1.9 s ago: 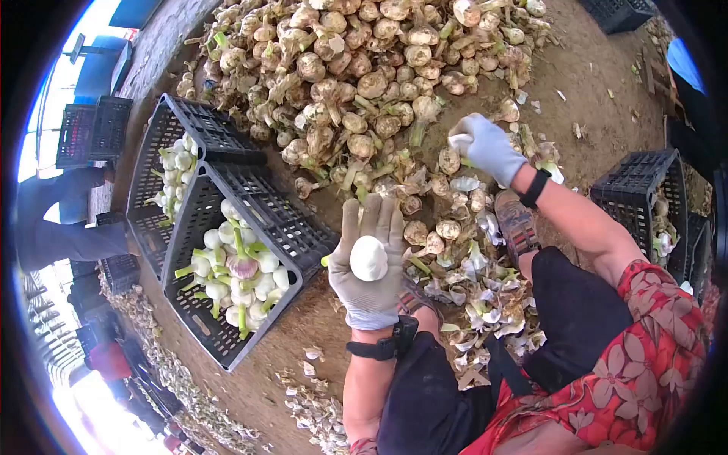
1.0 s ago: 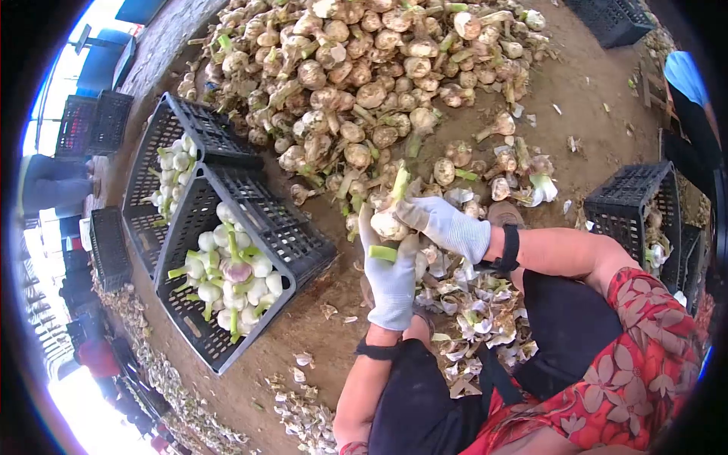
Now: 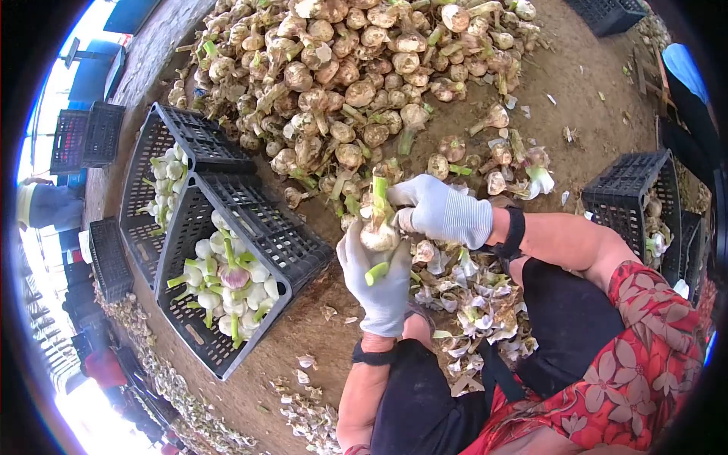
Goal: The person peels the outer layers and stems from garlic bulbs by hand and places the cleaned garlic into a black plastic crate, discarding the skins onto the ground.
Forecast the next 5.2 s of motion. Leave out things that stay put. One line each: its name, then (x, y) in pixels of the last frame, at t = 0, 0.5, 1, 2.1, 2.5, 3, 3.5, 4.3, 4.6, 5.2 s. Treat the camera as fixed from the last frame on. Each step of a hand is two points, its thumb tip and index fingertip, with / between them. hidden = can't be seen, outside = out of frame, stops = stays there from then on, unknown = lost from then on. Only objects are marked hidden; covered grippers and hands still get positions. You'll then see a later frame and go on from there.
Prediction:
white garlic bulb with green stem: (384, 267) (388, 271) (411, 281) (407, 284) (408, 290) (410, 299) (411, 279) (408, 272) (415, 270) (355, 275)
garlic bulb with green stem: (380, 234) (368, 234) (394, 243) (390, 239) (403, 248) (411, 260) (403, 253) (390, 239) (390, 234) (336, 239)
left hand: (396, 238)/(359, 219) (365, 242)/(352, 217) (375, 254)/(385, 219) (385, 250)/(395, 232) (408, 259)/(403, 238) (421, 270)/(422, 257) (409, 256)/(396, 235) (422, 246)/(388, 215) (414, 244)/(386, 211) (336, 244)/(337, 225)
right hand: (403, 220)/(385, 211) (412, 206)/(393, 187) (396, 210)/(394, 201) (390, 197)/(385, 194) (426, 226)/(400, 209) (434, 251)/(432, 242) (428, 171)/(420, 173) (418, 248)/(414, 247) (403, 241)/(383, 201) (430, 180)/(419, 185)

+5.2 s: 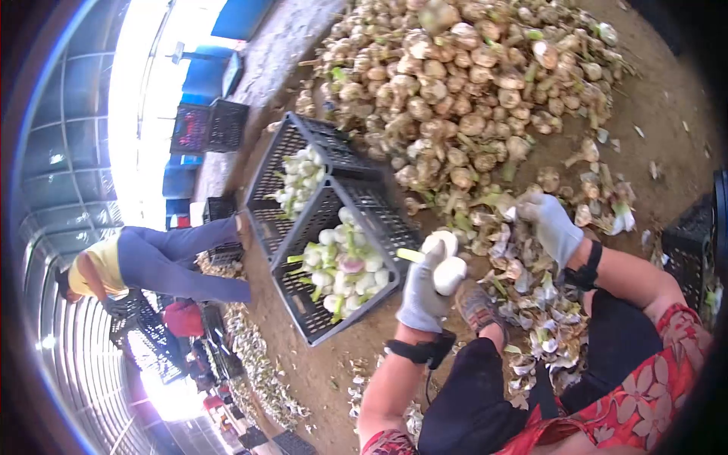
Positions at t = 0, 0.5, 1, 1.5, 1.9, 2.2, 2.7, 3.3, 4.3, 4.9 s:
garlic bulb with slender pale stem: hidden hidden hidden (489, 238) (491, 242) (487, 239) (486, 239) (476, 261) (491, 265) (502, 253)
left hand: (440, 249)/(443, 234) (446, 245)/(448, 240) (456, 231)/(439, 221) (503, 249)/(482, 229) (494, 249)/(480, 231) (497, 250)/(478, 229) (490, 245)/(473, 226) (462, 262)/(468, 244) (473, 259)/(490, 255) (485, 247)/(495, 245)
right hand: (520, 209)/(511, 211) (524, 262)/(522, 254) (518, 290)/(524, 283) (491, 232)/(496, 233) (501, 225)/(498, 232) (494, 228)/(492, 228) (494, 230)/(489, 224) (489, 249)/(490, 235) (495, 220)/(490, 210) (509, 270)/(491, 237)

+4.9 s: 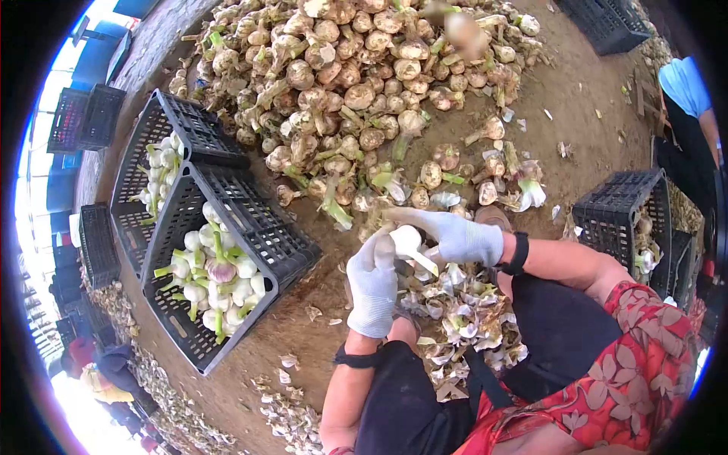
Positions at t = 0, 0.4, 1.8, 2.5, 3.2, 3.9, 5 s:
garlic bulb with slender pale stem: (405, 240) (405, 210) hidden hidden hidden hidden hidden
left hand: (384, 235)/(395, 231) (403, 254)/(404, 253) (391, 250)/(369, 228) (410, 228)/(376, 212) (402, 242)/(366, 220) (340, 227)/(360, 213) (343, 233)/(378, 228)
right hand: (417, 260)/(389, 222) (419, 214)/(395, 200) (333, 58)/(337, 91) (390, 212)/(397, 216) (400, 218)/(393, 217) (395, 238)/(376, 231) (397, 200)/(388, 198)

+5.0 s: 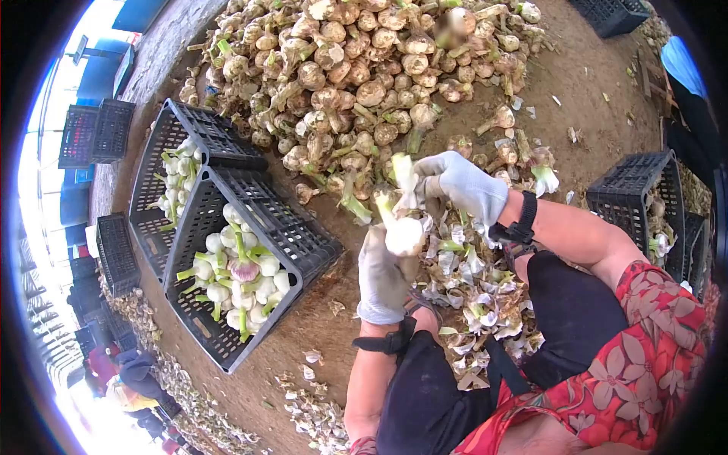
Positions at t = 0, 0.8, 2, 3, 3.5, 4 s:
garlic bulb with green stem: (404, 235) (423, 241) (425, 238) (418, 250) (414, 257) (419, 260)
left hand: (363, 225)/(397, 219) (433, 248)/(422, 220) (433, 255)/(416, 230) (440, 234)/(411, 208) (437, 240)/(417, 224) (436, 245)/(413, 221)
right hand: (414, 191)/(405, 189) (418, 162)/(404, 164) (426, 216)/(420, 210) (428, 217)/(426, 227) (412, 233)/(415, 223) (437, 220)/(429, 216)

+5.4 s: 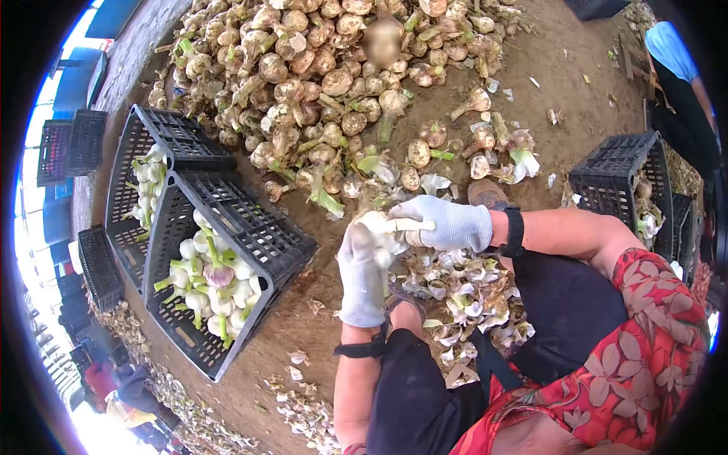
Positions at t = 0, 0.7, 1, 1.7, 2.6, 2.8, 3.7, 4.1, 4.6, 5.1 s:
garlic bulb with green stem: (383, 258) (397, 298) (393, 296) hidden (352, 269) hidden hidden hidden hidden hidden
small garlic bulb with pale stem: (377, 229) (418, 272) (410, 270) (360, 223) (355, 244) (383, 242) hidden hidden hidden hidden
left hand: (350, 221)/(374, 214) (421, 284)/(427, 264) (398, 280)/(419, 258) (353, 245)/(342, 212) (374, 248)/(311, 219) (383, 254)/(337, 201) (263, 189)/(265, 183) (382, 228)/(366, 210) (409, 228)/(385, 202) (409, 232)/(362, 201)
right hand: (399, 238)/(388, 231) (435, 191)/(420, 203) (426, 225)/(391, 205) (387, 219)/(381, 218) (412, 220)/(382, 184) (386, 237)/(367, 223) (434, 241)/(427, 229) (439, 255)/(432, 238) (390, 219)/(389, 203) (400, 215)/(390, 208)

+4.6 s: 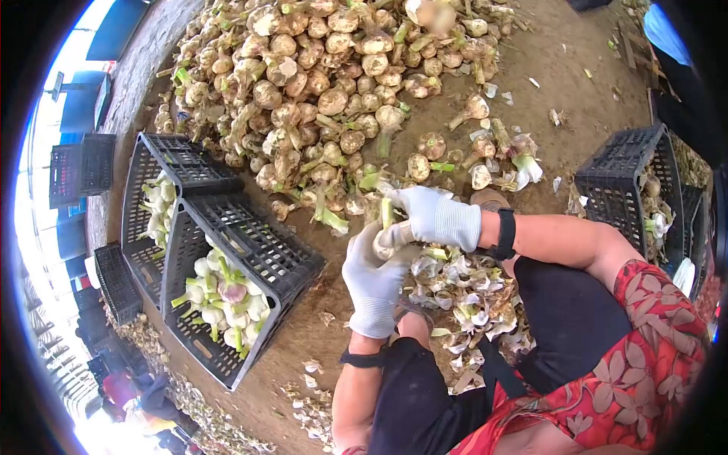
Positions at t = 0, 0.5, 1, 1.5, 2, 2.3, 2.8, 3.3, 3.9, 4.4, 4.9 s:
garlic bulb with long green stem: (387, 243) (380, 249) (371, 250) (372, 250) (412, 276) (392, 258) (408, 246) (397, 243) (389, 247) (389, 254) (397, 259)
left hand: (404, 247)/(381, 223) (404, 252)/(357, 224) (339, 237)/(388, 234) (347, 244)/(375, 232) (389, 268)/(414, 253) (373, 263)/(380, 244) (390, 262)/(389, 249) (372, 246)/(362, 236) (406, 255)/(364, 226) (405, 261)/(374, 241) (409, 266)/(381, 246)
right hand: (383, 241)/(384, 224) (394, 236)/(386, 229) (396, 234)/(383, 224) (402, 247)/(390, 249) (397, 189)/(388, 192) (426, 267)/(386, 234) (421, 262)/(394, 236) (417, 267)/(381, 230) (392, 253)/(390, 237) (388, 245)/(395, 246) (393, 254)/(396, 247)

